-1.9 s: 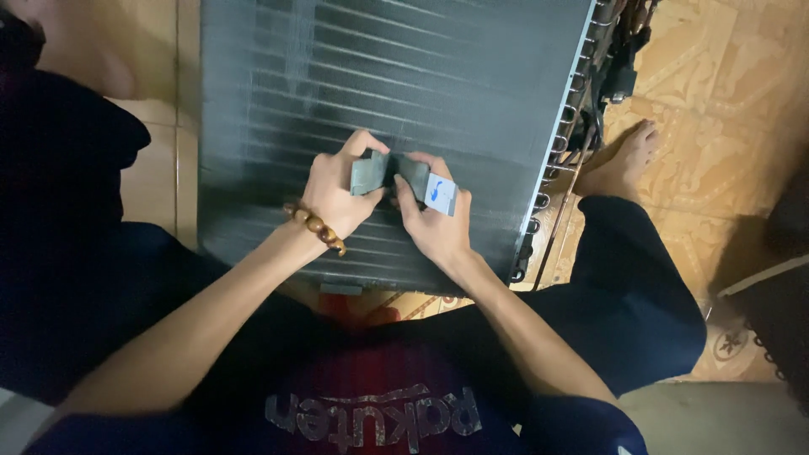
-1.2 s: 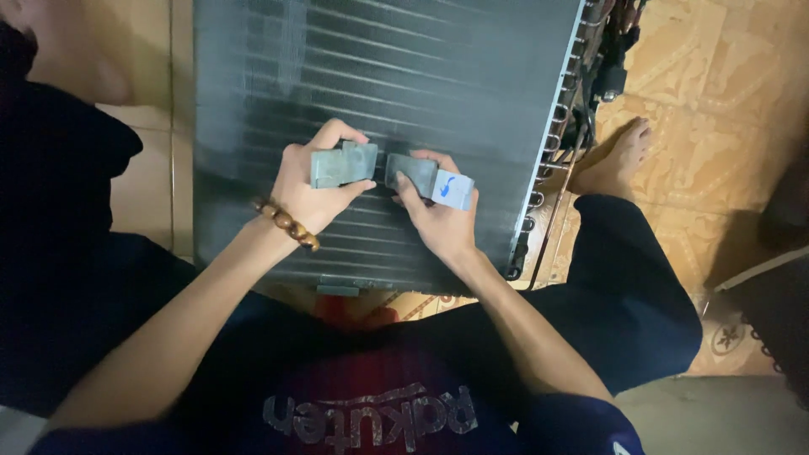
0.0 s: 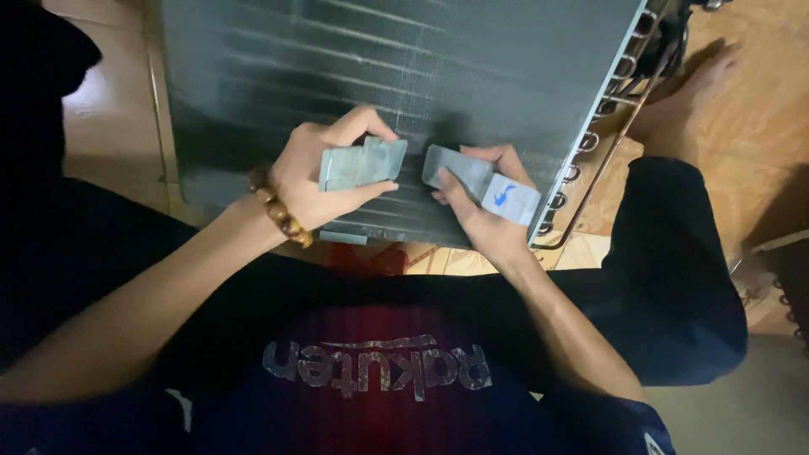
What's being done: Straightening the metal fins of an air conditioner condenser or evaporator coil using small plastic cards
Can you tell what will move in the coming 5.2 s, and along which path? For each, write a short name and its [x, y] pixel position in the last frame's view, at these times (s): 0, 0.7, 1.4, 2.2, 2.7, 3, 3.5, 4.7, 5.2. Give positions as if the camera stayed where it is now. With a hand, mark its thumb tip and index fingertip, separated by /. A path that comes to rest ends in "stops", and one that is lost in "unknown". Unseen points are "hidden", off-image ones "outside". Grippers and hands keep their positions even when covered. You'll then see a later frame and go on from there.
gray-green flat card: [363, 166] [337, 158] [362, 151] [370, 152] [368, 151] [368, 150] [365, 139] [371, 147] [370, 148]
gray card with blue-marked white end: [480, 183] [496, 173] [487, 164] [475, 159] [474, 165] [473, 167] [478, 166] [462, 157] [461, 157]
left hand: [385, 185]/[391, 144] [390, 187]/[380, 139] [400, 179]/[393, 131] [405, 182]/[399, 136] [404, 181]/[397, 134] [407, 179]/[398, 131] [405, 169]/[397, 120] [401, 171]/[396, 129] [401, 171]/[397, 129]
right hand: [442, 174]/[460, 153] [465, 169]/[481, 143] [461, 159]/[464, 151] [447, 154]/[448, 153] [449, 160]/[450, 157] [445, 160]/[447, 161] [453, 164]/[453, 166] [433, 159]/[443, 142] [432, 159]/[445, 140]

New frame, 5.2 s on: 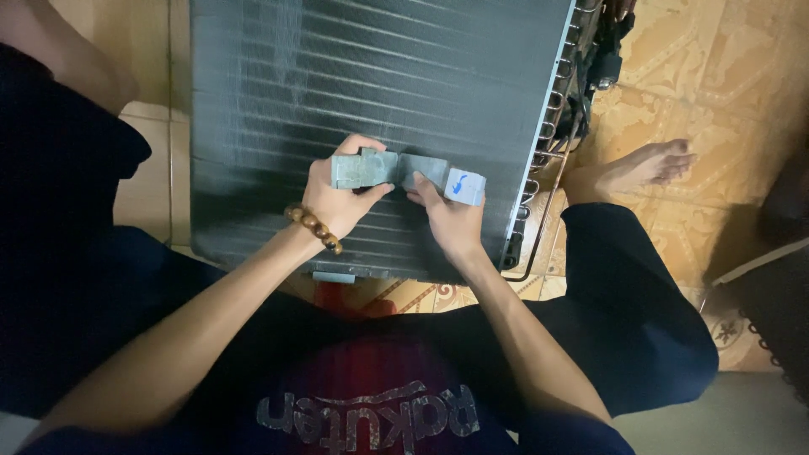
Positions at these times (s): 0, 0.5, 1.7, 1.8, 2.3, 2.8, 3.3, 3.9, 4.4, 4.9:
gray-green flat card: [364, 169] [368, 173] [373, 174] [372, 174] [364, 168] [362, 153] [363, 158] [354, 158] stops
gray card with blue-marked white end: [442, 179] [440, 179] [439, 181] [439, 181] [449, 179] [460, 168] [442, 168] [438, 174] [430, 170] [427, 172]
left hand: [391, 190]/[387, 152] [392, 190]/[387, 150] [397, 192]/[391, 152] [396, 191]/[390, 152] [398, 185]/[393, 145] [392, 173]/[386, 131] [386, 178]/[383, 138] [374, 176]/[373, 141] stops
right hand: [418, 181]/[428, 166] [415, 178]/[422, 170] [408, 178]/[409, 187] [408, 178]/[410, 186] [419, 173]/[417, 174] [442, 167]/[442, 160] [422, 168]/[429, 160] [409, 173]/[422, 164] [402, 171]/[413, 163] [397, 170]/[405, 169]

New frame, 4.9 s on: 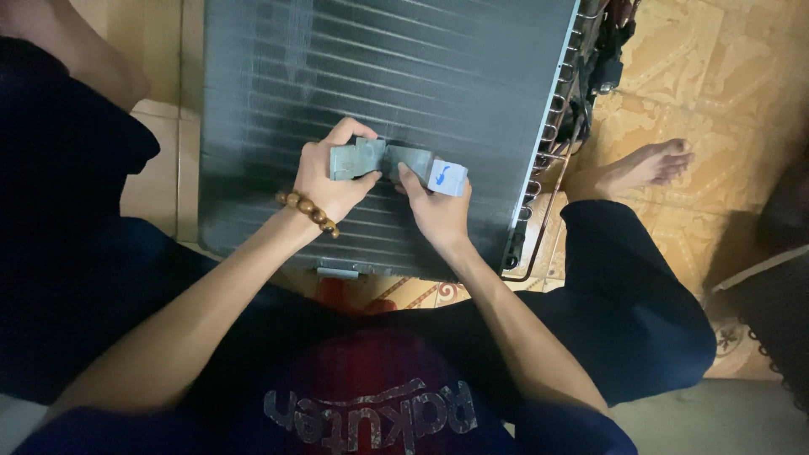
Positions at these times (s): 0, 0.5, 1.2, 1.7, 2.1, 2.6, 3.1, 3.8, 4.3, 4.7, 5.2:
gray card with blue-marked white end: [426, 171] [424, 170] [420, 168] [419, 167] [415, 168] [416, 167] [415, 168] [442, 161] stops
left hand: [375, 177]/[374, 139] [377, 173]/[374, 134] [378, 174]/[373, 135] [377, 173]/[374, 132] [374, 173]/[372, 131] [376, 176]/[375, 135] [376, 177]/[380, 137] [376, 164]/[366, 123] [377, 168]/[371, 126] [378, 168]/[369, 127] [383, 173]/[379, 127]
right hand: [397, 168]/[405, 168] [398, 164]/[402, 167] [399, 160]/[400, 169] [397, 161]/[399, 169] [395, 162]/[398, 172] [397, 166]/[395, 169] [394, 167]/[392, 165] [419, 159]/[422, 156] [416, 159]/[423, 152] [419, 160]/[423, 154] [408, 160]/[414, 157]

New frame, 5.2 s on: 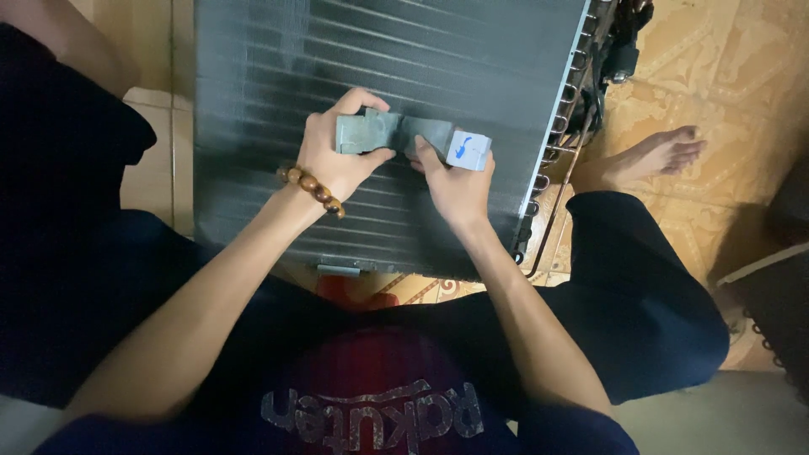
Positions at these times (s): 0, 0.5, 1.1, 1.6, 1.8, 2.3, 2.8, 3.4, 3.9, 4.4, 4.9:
right hand: [416, 142]/[421, 139] [414, 141]/[420, 146] [418, 139]/[420, 145] [417, 141]/[420, 146] [416, 141]/[418, 151] [413, 143]/[413, 149] [409, 143]/[410, 148] [409, 142]/[409, 153] [407, 141]/[409, 156] [417, 134]/[420, 146] [414, 142]/[416, 155]

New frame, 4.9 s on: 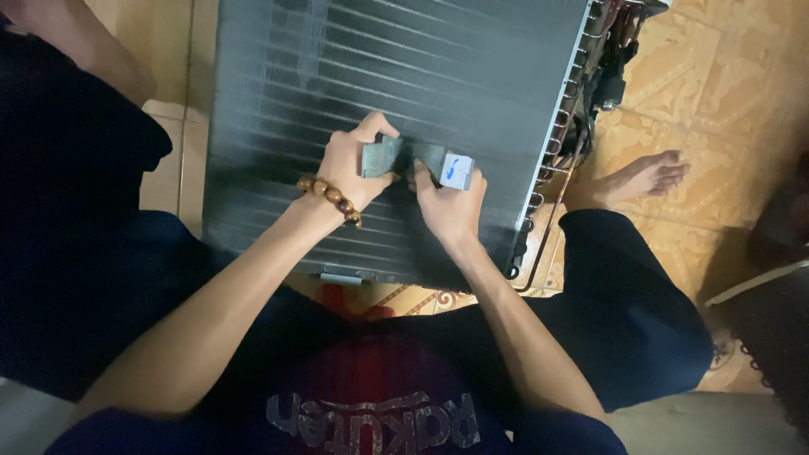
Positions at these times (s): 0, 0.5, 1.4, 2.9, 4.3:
gray-green flat card: [380, 157] [380, 155] [381, 154] [377, 163] [373, 173]
gray card with blue-marked white end: [442, 164] [440, 168] [442, 168] [449, 178] [435, 179]
left hand: [396, 177]/[395, 135] [396, 174]/[397, 133] [398, 173]/[395, 134] [393, 183]/[392, 142] [384, 190]/[384, 151]
right hand: [420, 160]/[421, 172] [415, 161]/[414, 171] [417, 164]/[419, 170] [426, 172]/[429, 181] [409, 176]/[422, 152]

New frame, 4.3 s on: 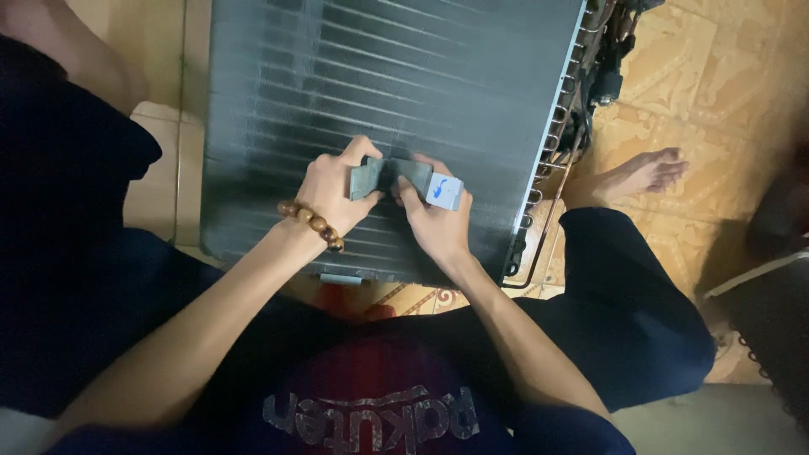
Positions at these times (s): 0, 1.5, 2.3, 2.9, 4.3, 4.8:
gray-green flat card: [365, 178] [369, 180] [370, 180] [366, 178] [364, 217] [365, 219]
gray card with blue-marked white end: [427, 183] [420, 186] [414, 188] [430, 186] [418, 214] [418, 214]
left hand: [377, 195]/[376, 156] [376, 198]/[378, 160] [376, 198]/[381, 158] [377, 193]/[378, 156] [371, 226]/[374, 191] [372, 227]/[374, 193]
right hand: [402, 181]/[414, 156] [395, 184]/[402, 161] [392, 183]/[396, 163] [408, 183]/[410, 160] [391, 226]/[405, 186] [391, 224]/[404, 186]

